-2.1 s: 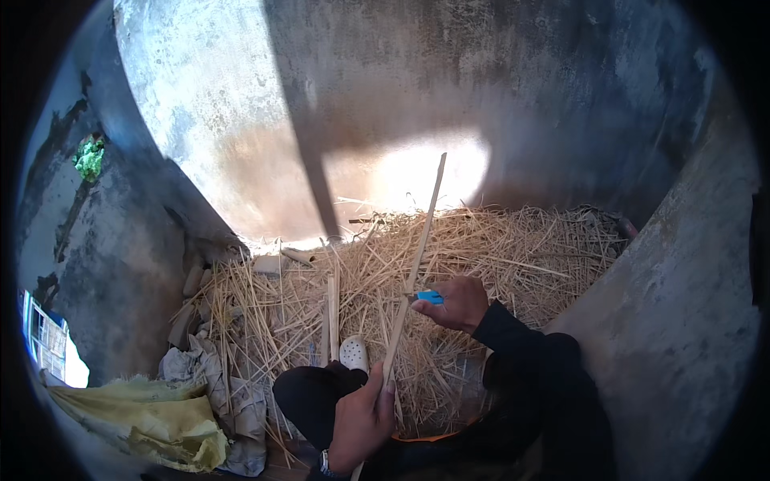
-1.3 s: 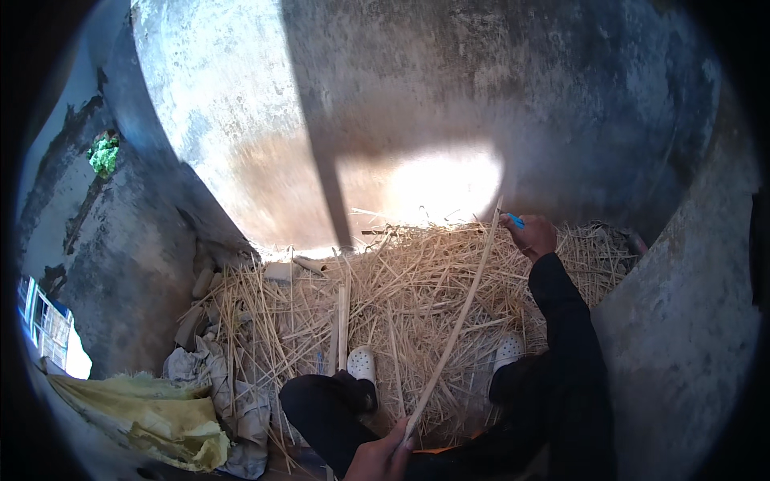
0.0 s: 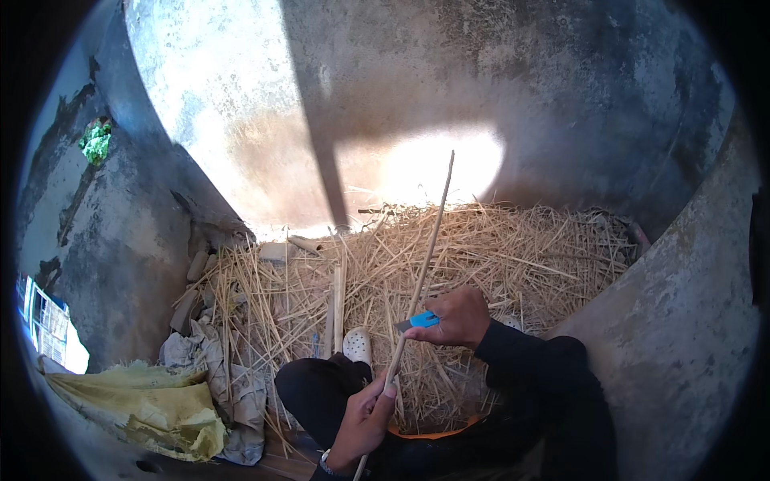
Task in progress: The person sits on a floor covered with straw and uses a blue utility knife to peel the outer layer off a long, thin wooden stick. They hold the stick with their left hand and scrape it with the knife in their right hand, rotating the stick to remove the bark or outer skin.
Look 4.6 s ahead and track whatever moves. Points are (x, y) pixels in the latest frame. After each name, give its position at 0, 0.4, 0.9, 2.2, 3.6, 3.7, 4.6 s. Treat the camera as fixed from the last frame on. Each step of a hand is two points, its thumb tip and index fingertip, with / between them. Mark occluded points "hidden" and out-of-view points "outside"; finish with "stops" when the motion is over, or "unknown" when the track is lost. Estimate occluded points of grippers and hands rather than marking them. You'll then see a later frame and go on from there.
long thin wooden stick: (411, 309) (414, 309) (461, 324) (425, 321) (401, 310) (405, 309) (414, 318)
blue utility knife: (423, 320) (448, 266) (531, 209) (469, 241) (417, 336) (422, 317) (449, 261)
left hand: (394, 386)/(400, 369) (398, 393)/(403, 375) (415, 433)/(422, 411) (399, 409)/(395, 384) (378, 386)/(397, 371) (380, 382)/(398, 367) (390, 392)/(401, 374)
right hand: (408, 329)/(445, 312) (429, 279)/(463, 269) (515, 189)/(525, 210) (450, 248)/(480, 260) (401, 359)/(441, 336) (405, 338)/(444, 319) (427, 270)/(464, 275)

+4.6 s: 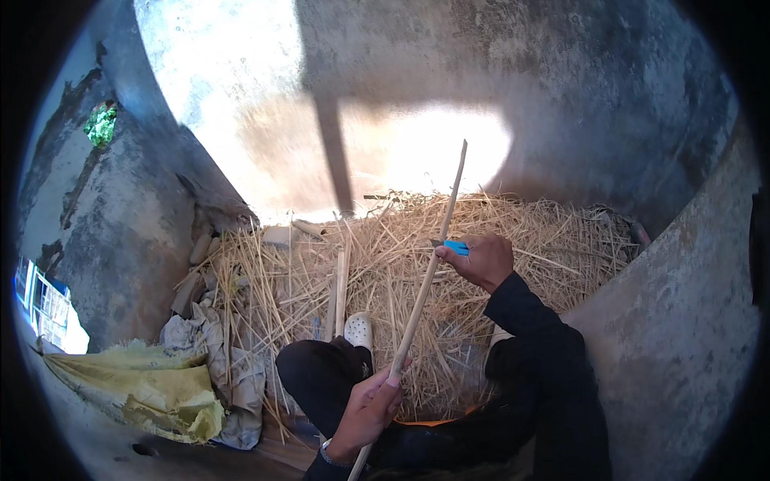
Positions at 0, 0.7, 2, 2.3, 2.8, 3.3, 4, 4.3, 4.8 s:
long thin wooden stick: (420, 302) (429, 304) (403, 292) (418, 297) (424, 300) (427, 299) (404, 297) (408, 297) (413, 296)
blue utility knife: (456, 248) (470, 238) (429, 299) (459, 252) (465, 242) (504, 222) (427, 305) (427, 315) (432, 304)
left hand: (393, 375)/(405, 359) (401, 390)/(414, 374) (380, 364)/(396, 373) (387, 376)/(408, 386) (391, 388)/(409, 396) (391, 380)/(409, 393) (379, 361)/(387, 376) (380, 359)/(393, 378) (382, 368)/(394, 390)
right hand: (434, 255)/(471, 262) (453, 239)/(480, 244) (410, 321)/(449, 302) (437, 265)/(470, 268) (445, 252)/(476, 249) (483, 217)/(503, 237) (408, 325)/(448, 312) (407, 338)/(445, 321) (410, 328)/(444, 313)

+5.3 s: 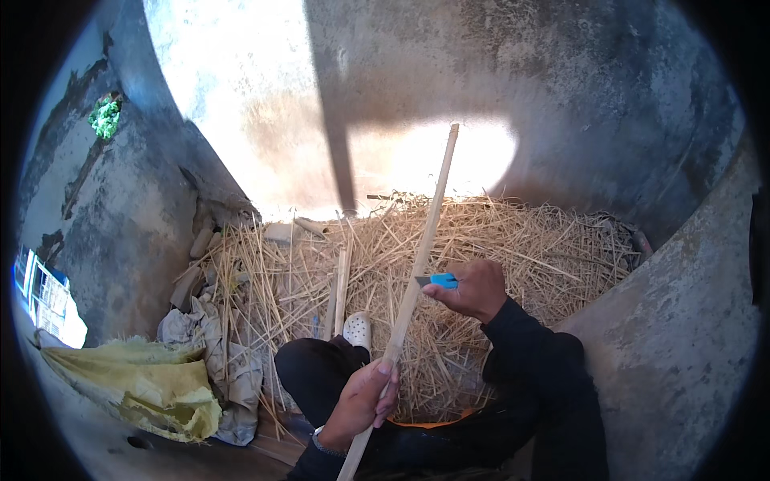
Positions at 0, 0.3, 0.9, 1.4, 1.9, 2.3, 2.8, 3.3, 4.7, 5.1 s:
long thin wooden stick: (410, 295) (414, 296) (416, 296) (422, 301) (413, 301) (414, 304) (422, 311) (425, 309) (420, 312) (431, 313)
blue utility knife: (443, 281) (436, 306) (422, 343) (449, 283) (424, 336) (443, 295) (462, 266) (474, 256) (463, 261) (480, 247)
left hand: (387, 363)/(399, 384) (387, 367)/(398, 388) (389, 367)/(400, 386) (394, 373)/(403, 390) (391, 372)/(401, 387) (394, 374)/(403, 388) (398, 383)/(403, 399) (396, 390)/(404, 404) (397, 383)/(403, 395) (402, 396)/(409, 406)
right hand: (420, 300)/(457, 290) (416, 323)/(450, 311) (407, 351)/(442, 330) (424, 301)/(456, 296) (408, 349)/(443, 331) (422, 307)/(457, 304) (439, 275)/(475, 280) (455, 257)/(483, 272) (441, 270)/(474, 272) (462, 246)/(488, 265)

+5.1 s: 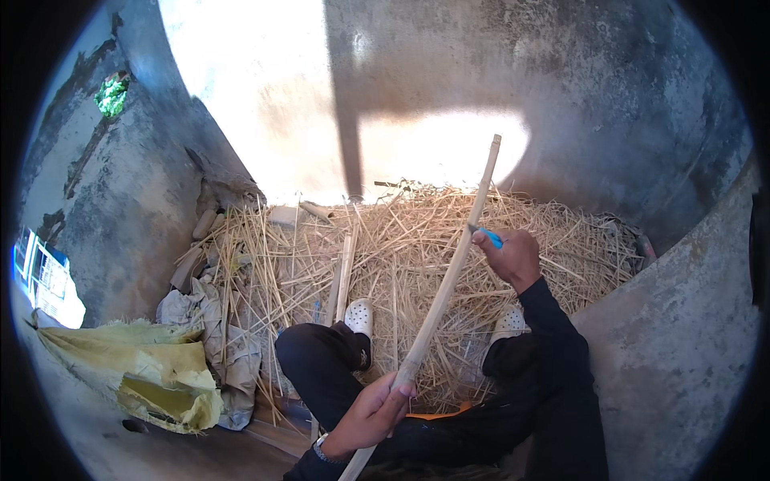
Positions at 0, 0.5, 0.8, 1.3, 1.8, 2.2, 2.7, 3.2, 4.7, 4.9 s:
long thin wooden stick: (440, 301) (418, 284) (416, 283) (421, 285) (430, 294) (418, 286) (427, 298) (421, 292) (451, 299) (418, 288)
blue utility knife: (490, 237) (435, 308) (438, 299) (442, 288) (463, 270) (438, 309) (463, 250) (439, 309) (522, 208) (452, 293)
left hand: (408, 386)/(413, 396) (398, 360)/(403, 373) (396, 358)/(401, 370) (401, 356)/(404, 366) (403, 375)/(409, 386) (398, 362)/(404, 373) (405, 374)/(408, 381) (398, 367)/(408, 368) (406, 394)/(416, 398) (393, 370)/(406, 367)
right hand: (473, 235)/(496, 256) (414, 334)/(458, 319) (417, 320)/(461, 309) (422, 307)/(464, 291) (443, 278)/(475, 277) (418, 328)/(460, 314) (444, 252)/(477, 263) (417, 332)/(459, 317) (508, 196)/(526, 223) (442, 298)/(480, 292)

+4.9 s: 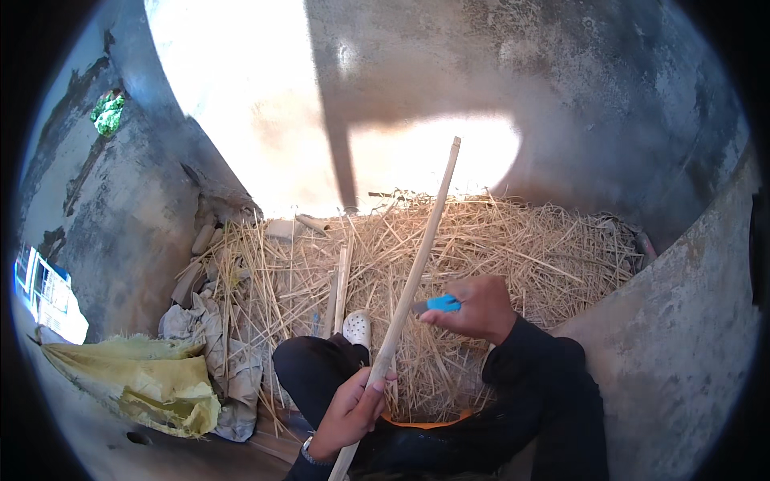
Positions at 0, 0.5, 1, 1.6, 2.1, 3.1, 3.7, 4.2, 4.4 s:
long thin wooden stick: (405, 301) (410, 304) (414, 308) (421, 313) (415, 305) (411, 307) (412, 310) (462, 325) (434, 311)
blue utility knife: (442, 304) (436, 305) (422, 327) (475, 236) (425, 334) (421, 322) (428, 312) (532, 204) (532, 214)
left hand: (383, 382)/(397, 378) (389, 378)/(396, 365) (391, 384)/(399, 371) (397, 400)/(407, 389) (390, 391)/(398, 373) (390, 390)/(390, 362) (392, 401)/(391, 371) (403, 428)/(409, 403) (396, 400)/(408, 384)
right hand: (430, 310)/(470, 303) (409, 334)/(451, 319) (408, 329)/(450, 318) (465, 233)/(492, 249) (409, 342)/(453, 326) (408, 324)/(445, 315) (419, 308)/(448, 303) (515, 195)/(532, 223) (516, 199)/(535, 230)

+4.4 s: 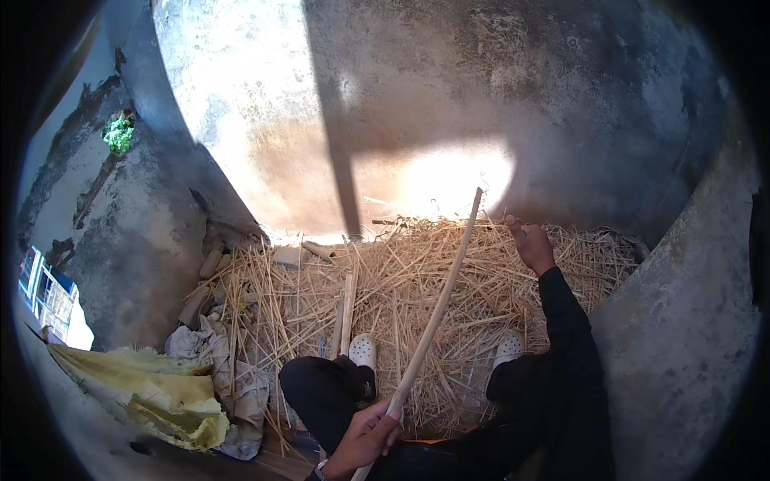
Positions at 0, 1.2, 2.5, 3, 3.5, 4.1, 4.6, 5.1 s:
long thin wooden stick: (431, 328) (426, 289) (420, 319) (406, 318) (409, 320) (411, 323) (435, 329) (395, 322)
blue utility knife: (522, 234) (456, 280) (461, 268) (424, 351) (433, 317) (431, 328) (477, 250) (510, 230)
left hand: (398, 411)/(409, 398) (408, 329)/(420, 342) (405, 389)/(407, 394) (383, 377)/(395, 389) (387, 380)/(396, 393) (389, 386)/(397, 399) (399, 405)/(406, 421) (371, 406)/(379, 417)
right hand: (505, 222)/(526, 249) (440, 292)/(455, 286) (444, 275)/(475, 277) (409, 361)/(444, 343) (414, 340)/(447, 331) (418, 331)/(449, 320) (460, 256)/(479, 266) (495, 234)/(508, 243)

